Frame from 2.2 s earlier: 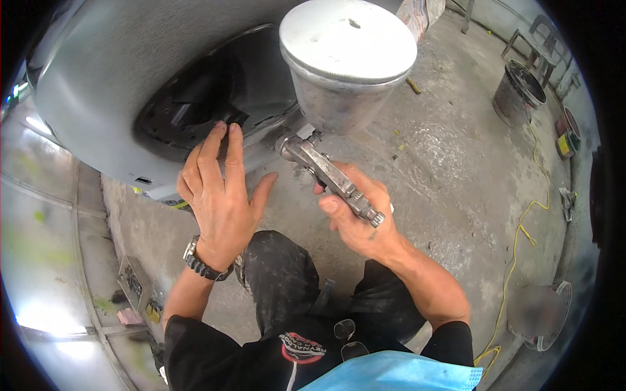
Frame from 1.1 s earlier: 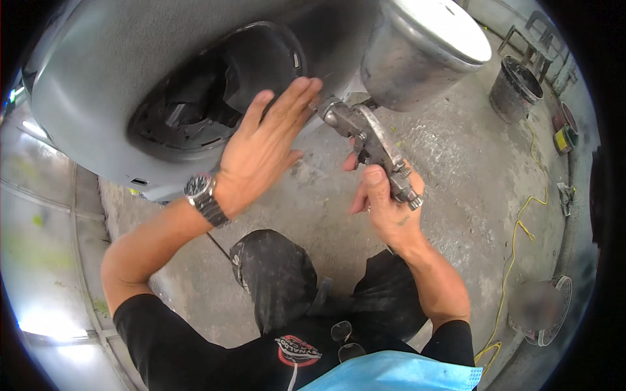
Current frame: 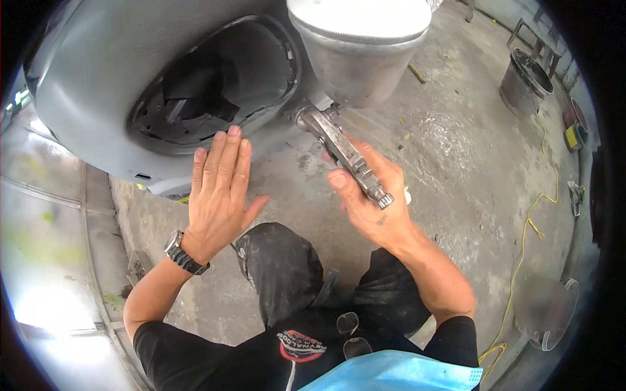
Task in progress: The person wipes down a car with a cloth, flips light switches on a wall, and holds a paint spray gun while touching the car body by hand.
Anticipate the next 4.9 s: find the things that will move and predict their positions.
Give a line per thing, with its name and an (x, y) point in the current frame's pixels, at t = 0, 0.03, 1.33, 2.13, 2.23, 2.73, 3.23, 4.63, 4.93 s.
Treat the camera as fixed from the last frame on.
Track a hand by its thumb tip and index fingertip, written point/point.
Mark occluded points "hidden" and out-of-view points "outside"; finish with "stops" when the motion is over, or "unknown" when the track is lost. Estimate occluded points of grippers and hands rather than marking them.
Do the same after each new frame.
metal paint spray gun with cup: (333, 119) (331, 118) (317, 116) (337, 110) (336, 110) (352, 104) (322, 118) (266, 133) (281, 119)
left hand: (257, 199)/(241, 141) (259, 199)/(242, 141) (271, 175)/(253, 120) (287, 167)/(278, 115) (296, 162)/(284, 110) (311, 150)/(294, 102) (253, 178)/(235, 129) (237, 195)/(199, 148) (245, 188)/(213, 133)
right hand: (321, 178)/(332, 147) (319, 177)/(331, 146) (308, 177)/(320, 146) (323, 171)/(335, 143) (324, 170)/(335, 143) (332, 164)/(344, 136) (315, 178)/(323, 149) (264, 201)/(273, 164) (281, 183)/(292, 149)

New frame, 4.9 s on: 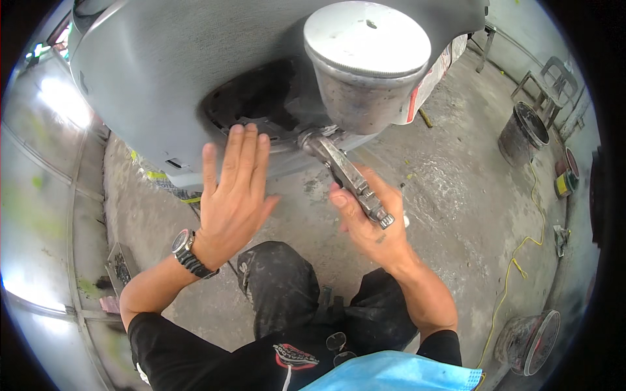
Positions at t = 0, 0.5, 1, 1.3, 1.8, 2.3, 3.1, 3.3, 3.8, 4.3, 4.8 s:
metal paint spray gun with cup: (335, 142) (412, 118) (419, 102) (402, 87) (293, 120) (331, 134) (429, 161) (437, 157) (419, 173) (398, 165) (431, 163)
left hand: (272, 201)/(260, 139) (334, 171)/(302, 109) (351, 165)/(322, 102) (228, 112)/(117, 80) unknown
right hand: (326, 199)/(336, 171) (386, 166)/(391, 148) (394, 157)/(391, 126) (380, 147)/(375, 121) (287, 199)/(295, 157) (322, 214)/(327, 172) (440, 197)/(408, 188) (454, 188)/(414, 178) (437, 220)/(404, 196) (422, 213)/(383, 191) (435, 211)/(409, 201)

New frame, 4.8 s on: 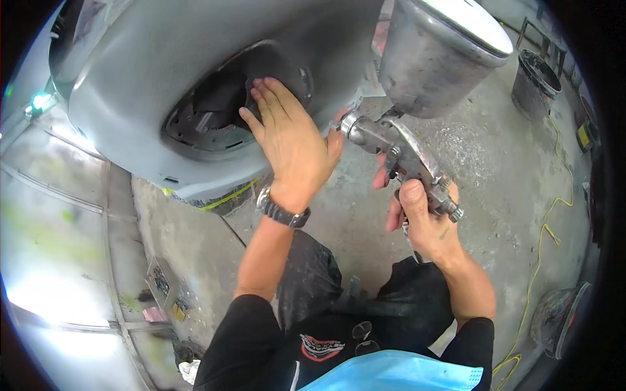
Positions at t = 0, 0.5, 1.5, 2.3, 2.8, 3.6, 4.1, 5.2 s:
metal paint spray gun with cup: (396, 129) (392, 131) (345, 143) (395, 139) (374, 144) (378, 137) (382, 132) (477, 127)
left hand: (339, 117)/(270, 80) (329, 123)/(265, 83) (292, 159)/(263, 108) (298, 164)/(265, 109) (298, 191)/(282, 143) (322, 175)/(293, 120) (351, 93)/(271, 57) (356, 264)/(369, 229)
right hand: (400, 180)/(386, 174) (392, 189)/(385, 169) (352, 204)/(345, 190) (413, 192)/(386, 174) (396, 207)/(368, 178) (371, 193)/(370, 168) (377, 195)/(375, 162) (510, 188)/(459, 161)

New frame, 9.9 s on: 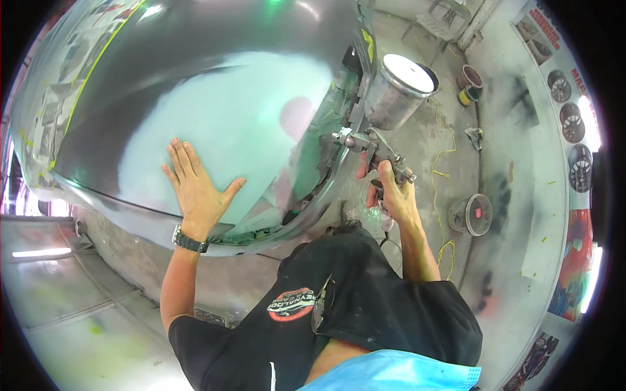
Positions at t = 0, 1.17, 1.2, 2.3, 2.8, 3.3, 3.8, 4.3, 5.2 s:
metal paint spray gun with cup: (374, 135) (416, 134) (417, 133) (378, 139) (382, 133) (357, 151) (372, 131) (356, 127) (367, 110)
left hand: (240, 178)/(185, 142) (336, 68)/(340, 35) (333, 78)/(338, 43) (331, 100)/(313, 53) (285, 251)/(283, 211) (317, 203)/(308, 161) (275, 139)/(257, 94) (213, 151)/(165, 149) (253, 98)/(194, 89)
right hand: (381, 159)/(364, 164) (416, 157)/(401, 155) (419, 154)/(401, 154) (386, 166)/(369, 173) (395, 156)/(372, 155) (371, 173)/(355, 185) (392, 152)/(371, 156) (381, 149)/(358, 155) (381, 133)/(361, 134)

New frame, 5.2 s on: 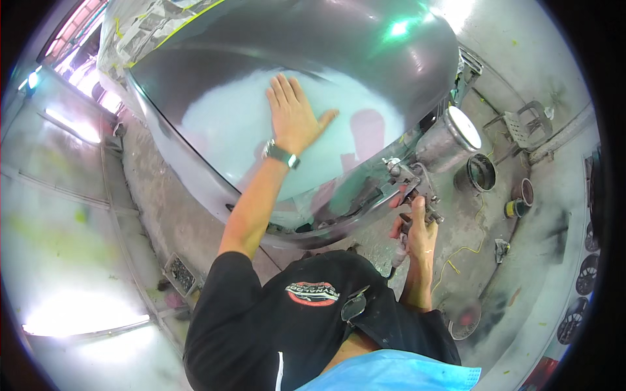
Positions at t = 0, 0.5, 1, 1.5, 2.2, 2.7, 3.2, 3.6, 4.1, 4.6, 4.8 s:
metal paint spray gun with cup: (419, 171) (431, 184) (447, 194) (434, 191) (434, 184) (416, 180) (418, 178) (397, 172) (390, 171) (366, 172) (416, 170)
left hand: (333, 112)/(290, 78) (364, 102)/(338, 63) (373, 178)/(379, 155) (366, 174)/(387, 143) (369, 99)/(344, 65) (312, 76)/(285, 50) (302, 96)/(257, 79) (356, 184)/(349, 148) (231, 93)/(196, 84) (277, 149)/(255, 124) (301, 103)/(272, 70)
right hand: (419, 195)/(404, 188) (429, 208)/(413, 204) (444, 218)/(430, 207) (437, 217)/(419, 208) (431, 207)/(416, 208) (420, 206)/(406, 200) (422, 204)/(408, 198) (398, 196)/(385, 191) (391, 202)/(381, 193) (363, 201)/(351, 196) (400, 199)/(389, 199)

